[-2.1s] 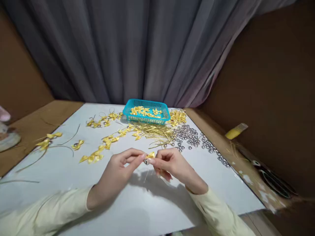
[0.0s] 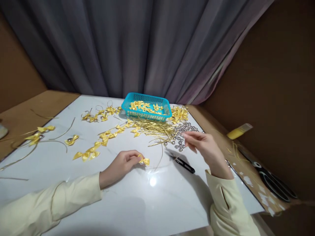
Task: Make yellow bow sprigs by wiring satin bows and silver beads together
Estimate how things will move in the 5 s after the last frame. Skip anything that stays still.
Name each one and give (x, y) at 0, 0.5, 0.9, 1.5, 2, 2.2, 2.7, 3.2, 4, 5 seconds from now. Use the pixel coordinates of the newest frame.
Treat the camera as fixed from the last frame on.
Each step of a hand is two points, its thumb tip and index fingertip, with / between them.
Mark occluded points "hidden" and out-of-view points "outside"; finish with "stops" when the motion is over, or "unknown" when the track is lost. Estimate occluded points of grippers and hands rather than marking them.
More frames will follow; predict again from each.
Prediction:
yellow satin bow with silver bead: (144, 161) (143, 161) (138, 154) stops
thin gold wire: (157, 144) (152, 145) (150, 140) (146, 146) (151, 149) (144, 148) (143, 155) (144, 156) (138, 174) (139, 176)
left hand: (144, 157)/(144, 163) (142, 157)/(145, 162) (140, 155)/(143, 145) (142, 153)/(145, 147) (141, 153)/(147, 150) (141, 148)/(144, 156) (142, 155)/(142, 163) (144, 155)/(140, 163) (138, 176)/(134, 181) (138, 178)/(137, 184)
right hand: (181, 134)/(178, 137) (156, 145)/(153, 145) (153, 136)/(155, 138) (152, 139)/(157, 142) (151, 142)/(149, 140) (153, 143)/(148, 141) (149, 155)/(141, 152) (147, 156)/(140, 153) (139, 175)/(139, 179) (140, 177)/(139, 181)

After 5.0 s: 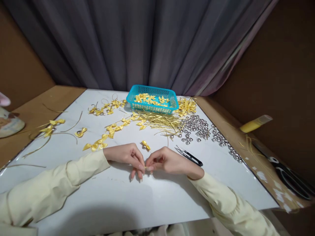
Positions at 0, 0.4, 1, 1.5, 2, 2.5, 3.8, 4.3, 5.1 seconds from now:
yellow satin bow with silver bead: (145, 145) (145, 145) (145, 145) (145, 145) (145, 145) (151, 151) (165, 144) (165, 142) (165, 138)
thin gold wire: (146, 168) (146, 157) (147, 161) (148, 154) (144, 156) (152, 160) (166, 150) (165, 152) (162, 150)
left hand: (145, 169)/(144, 175) (144, 158)/(145, 164) (145, 162)/(145, 170) (146, 155)/(146, 160) (146, 133)/(140, 137) (154, 145)/(145, 150) (163, 139)/(160, 147) (161, 134)/(159, 148) (158, 138)/(161, 144)
right hand: (147, 169)/(146, 172) (150, 158)/(144, 161) (156, 160)/(147, 163) (155, 153)/(147, 157) (162, 153)/(152, 156) (162, 155)/(157, 158) (168, 148)/(169, 154) (177, 148)/(170, 156) (178, 153)/(167, 155)

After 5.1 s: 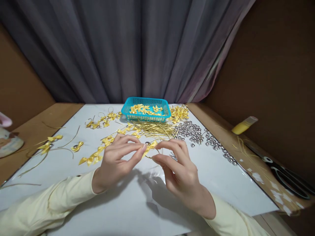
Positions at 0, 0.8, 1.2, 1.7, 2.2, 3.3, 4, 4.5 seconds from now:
yellow satin bow with silver bead: (150, 146) (151, 150) (152, 148) (150, 142) (141, 135) (156, 154) (155, 156) (155, 158)
thin gold wire: (149, 157) (150, 159) (147, 161) (166, 222) (175, 191) (153, 166) (156, 162) hidden
left hand: (144, 147)/(147, 152) (147, 149)/(145, 160) (146, 147)/(146, 155) (145, 146)/(149, 146) (139, 135)/(140, 139) (149, 154)/(153, 156) (151, 159)/(154, 162) (152, 159)/(154, 164)
right hand: (165, 159)/(153, 162) (164, 159)/(153, 165) (161, 160)/(154, 168) (177, 220)/outside (180, 196)/(188, 215) (158, 167)/(159, 173) (160, 159)/(158, 165) (160, 159)/(159, 164)

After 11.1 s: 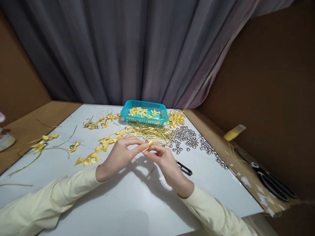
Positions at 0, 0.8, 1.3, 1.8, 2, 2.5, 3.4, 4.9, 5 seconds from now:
yellow satin bow with silver bead: (148, 145) (148, 143) (145, 141) (137, 135) (140, 137) (150, 154) (155, 162) (154, 159) (154, 159)
thin gold wire: hidden hidden hidden hidden hidden (148, 160) (152, 171) (156, 163) (156, 163)
left hand: (147, 145)/(148, 148) (149, 144)/(149, 147) (145, 141)/(145, 146) (139, 132)/(138, 135) (141, 135)/(140, 140) (150, 152)/(146, 160) (154, 159)/(153, 165) stops
right hand: (143, 152)/(142, 152) (146, 148)/(145, 150) (153, 150)/(149, 152) (198, 150)/(195, 162) (238, 171)/(234, 187) (258, 181)/(275, 164) (180, 179)/(174, 186) (164, 175)/(163, 190) (165, 173)/(163, 188)

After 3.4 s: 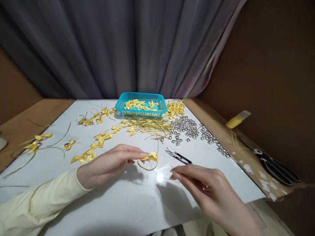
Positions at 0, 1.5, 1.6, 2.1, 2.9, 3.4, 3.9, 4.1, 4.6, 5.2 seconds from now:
yellow satin bow with silver bead: (150, 157) (149, 154) (149, 154) (148, 153) (147, 151) (150, 156) (149, 155) (150, 156) (151, 157) (155, 171)
thin gold wire: (147, 167) (151, 158) (151, 158) (150, 156) (148, 152) (148, 150) (148, 151) (149, 153) (150, 161) (152, 170)
left hand: (148, 154)/(148, 160) (150, 153)/(146, 161) (149, 153)/(146, 161) (149, 151)/(145, 160) (147, 151)/(145, 158) (147, 158)/(147, 164) (148, 156)/(148, 163) (149, 157)/(150, 163) (149, 160)/(151, 165) (137, 152)/(142, 145)
right hand: (177, 174)/(171, 181) (161, 170)/(160, 185) (161, 168)/(160, 183) (168, 160)/(164, 168) (166, 158)/(162, 161) (157, 158)/(153, 160) (155, 159)/(153, 157) (153, 160)/(153, 164) (153, 161)/(152, 165) (161, 170)/(162, 177)

